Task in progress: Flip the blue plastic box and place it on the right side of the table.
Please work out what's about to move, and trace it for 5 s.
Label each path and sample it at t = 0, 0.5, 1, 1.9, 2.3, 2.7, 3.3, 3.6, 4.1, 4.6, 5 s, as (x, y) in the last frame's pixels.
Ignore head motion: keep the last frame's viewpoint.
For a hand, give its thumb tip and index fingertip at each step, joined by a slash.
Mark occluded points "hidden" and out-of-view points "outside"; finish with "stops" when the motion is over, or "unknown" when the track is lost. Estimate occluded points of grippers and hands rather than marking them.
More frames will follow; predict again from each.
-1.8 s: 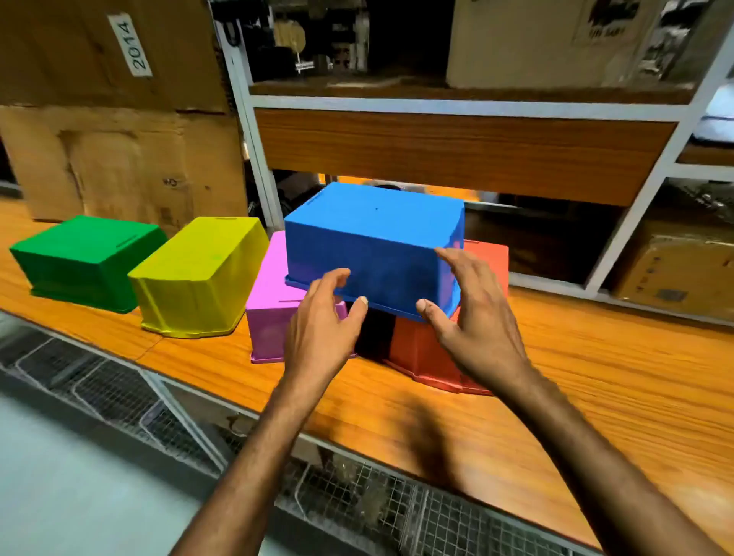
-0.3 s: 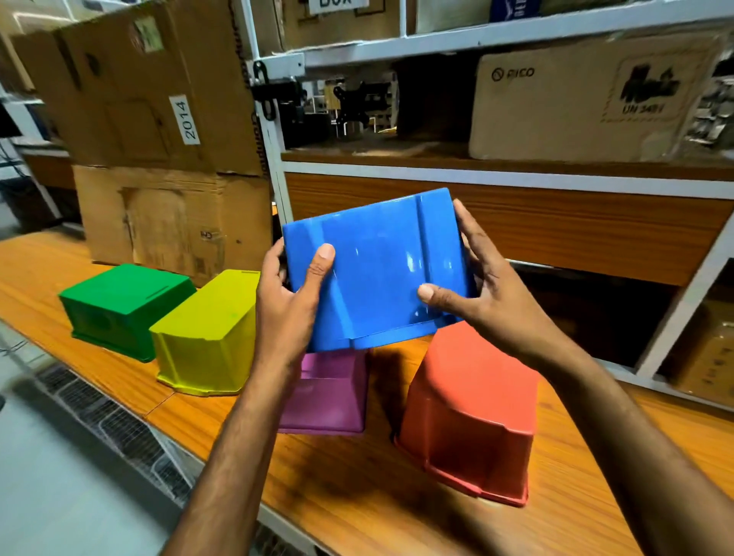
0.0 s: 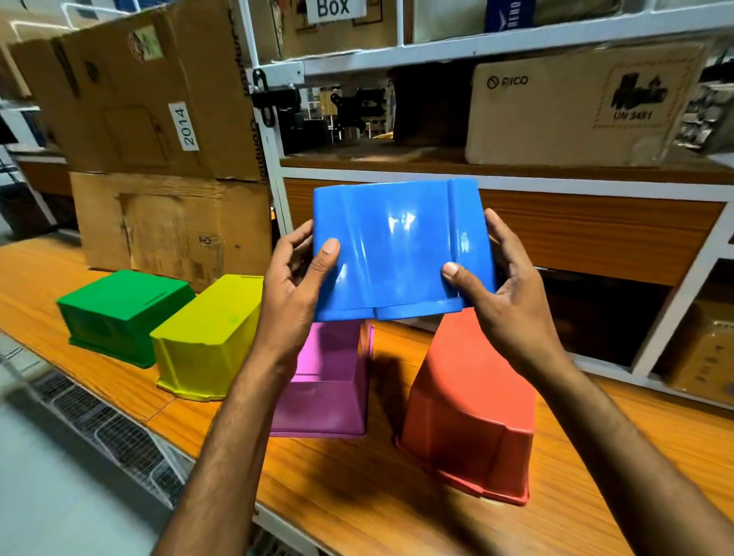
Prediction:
blue plastic box: (401, 249) (417, 220) (394, 212) (391, 318) (478, 376) outside hidden hidden hidden hidden outside
left hand: (332, 245)/(319, 226) (340, 253)/(333, 253) (392, 284)/(359, 276) (332, 318)/(325, 286) (397, 373)/(405, 311) (612, 500)/(652, 438) unknown
right hand: (445, 270)/(483, 213) (512, 264)/(527, 255) (475, 284)/(455, 269) (470, 334)/(473, 295) (595, 460)/(601, 363) outside unknown

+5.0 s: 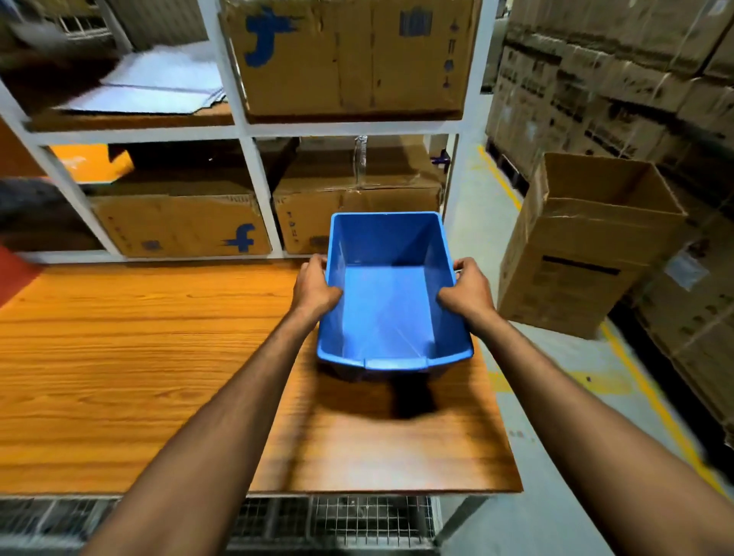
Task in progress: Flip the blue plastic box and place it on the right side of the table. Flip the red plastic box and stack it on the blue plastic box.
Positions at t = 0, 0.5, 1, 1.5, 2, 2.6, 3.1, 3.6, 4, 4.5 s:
blue plastic box: (391, 295) (407, 295) (402, 290) stops
red plastic box: (14, 273) (14, 273) (14, 273) (14, 273) (14, 273) (14, 273) (14, 273) (14, 273) (14, 273) outside
left hand: (339, 294)/(332, 271) (357, 284)/(348, 266) (359, 264)/(345, 260) (328, 337)/(306, 311) outside/(166, 521) outside outside outside outside outside
right hand: (443, 293)/(451, 272) (454, 288)/(463, 269) (456, 280)/(466, 257) (462, 346)/(458, 307) outside/(285, 507) outside outside outside outside outside

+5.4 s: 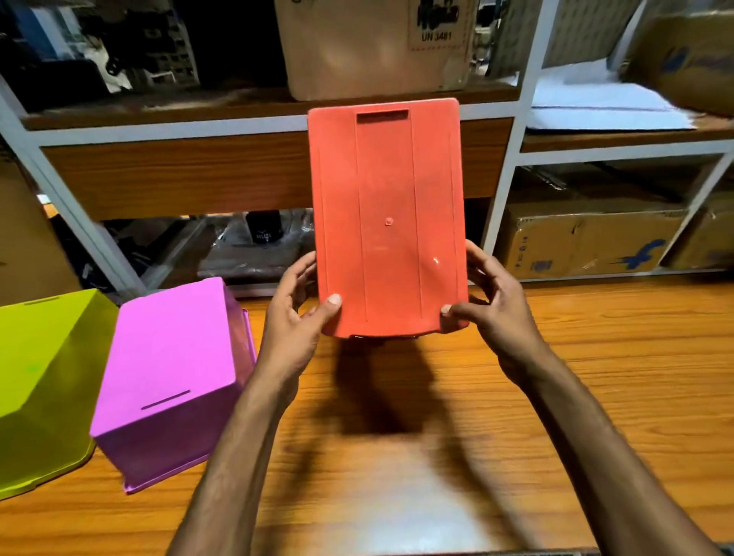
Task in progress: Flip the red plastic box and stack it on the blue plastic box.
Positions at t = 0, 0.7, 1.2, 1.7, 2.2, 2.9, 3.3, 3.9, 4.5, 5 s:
red plastic box: (388, 220) (387, 286) (428, 321) (426, 309) (470, 375) outside outside hidden outside outside
left hand: (339, 299)/(322, 256) (272, 242)/(316, 237) (370, 287)/(357, 253) (358, 300)/(349, 282) (413, 376)/(403, 329) (677, 548)/(685, 547) outside unknown
right hand: (444, 310)/(461, 244) (486, 302)/(471, 226) (528, 243)/(537, 236) (507, 331)/(521, 276) (576, 359)/(572, 311) outside unknown

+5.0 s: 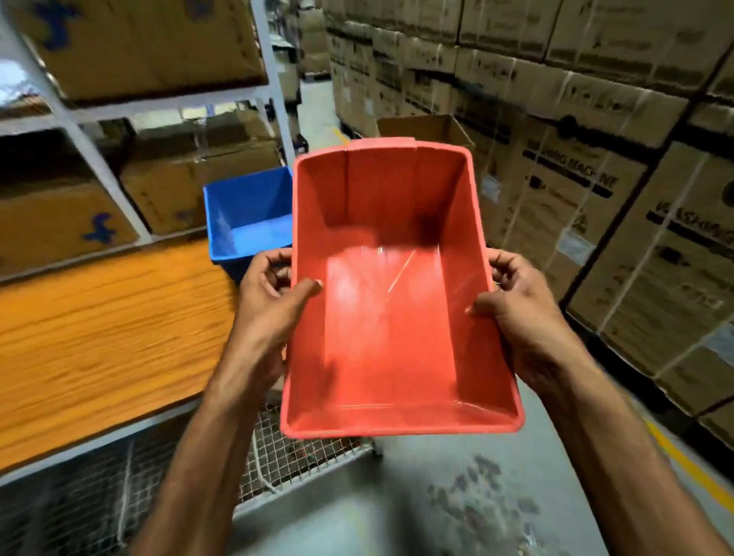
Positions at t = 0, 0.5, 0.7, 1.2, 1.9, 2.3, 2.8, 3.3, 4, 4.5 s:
red plastic box: (393, 292) (346, 217) (302, 164) (241, 115) (222, 117) (238, 165) (249, 194) stops
left hand: (316, 285)/(303, 253) (261, 250)/(244, 208) (221, 209)/(204, 167) (168, 153)/(143, 121) (163, 141)/(149, 124) (187, 176)/(179, 164) (203, 203)/(198, 190) (194, 192)/(195, 194) (195, 195)/(195, 197) (181, 187)/(172, 184)
right hand: (473, 315)/(462, 260) (415, 226)/(395, 180) (374, 184)/(365, 137) (311, 138)/(310, 93) (278, 123)/(266, 105) (282, 156)/(281, 143) (294, 185)/(287, 175) (289, 176)/(289, 173) (290, 176)/(285, 170) (287, 163)/(282, 153)

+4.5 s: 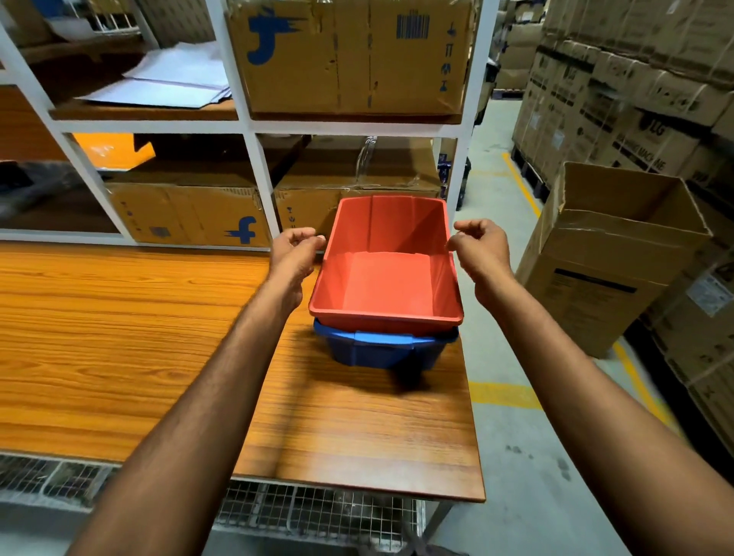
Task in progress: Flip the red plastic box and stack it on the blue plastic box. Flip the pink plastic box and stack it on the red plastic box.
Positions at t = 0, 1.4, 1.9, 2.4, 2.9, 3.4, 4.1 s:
left hand: (322, 238)/(315, 230) outside outside outside outside outside outside
right hand: (452, 243)/(451, 227) outside outside outside outside outside outside

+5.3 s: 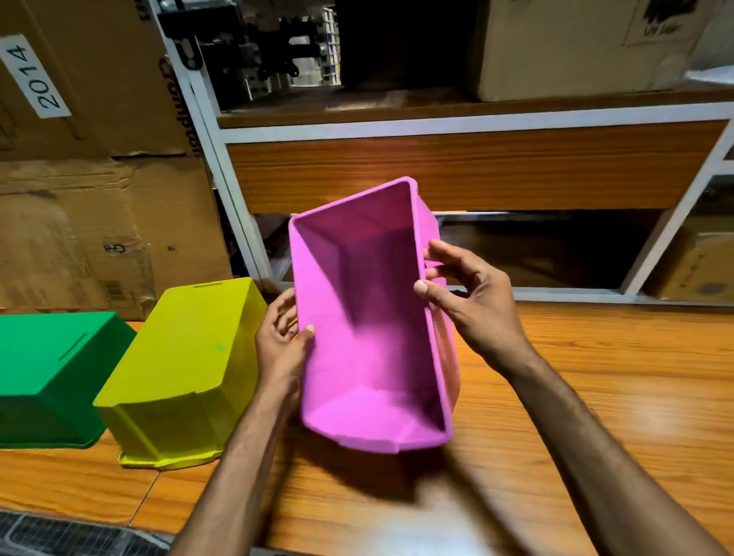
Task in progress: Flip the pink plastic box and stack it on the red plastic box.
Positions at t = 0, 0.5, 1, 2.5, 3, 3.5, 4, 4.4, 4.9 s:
pink plastic box: (372, 319) (372, 320) (408, 335) outside outside hidden hidden hidden hidden
left hand: (314, 332)/(296, 295) (318, 340)/(303, 307) (350, 354)/(333, 306) outside/(552, 493) outside unknown
right hand: (418, 289)/(432, 243) (432, 360)/(427, 270) (483, 350)/(469, 303) outside unknown

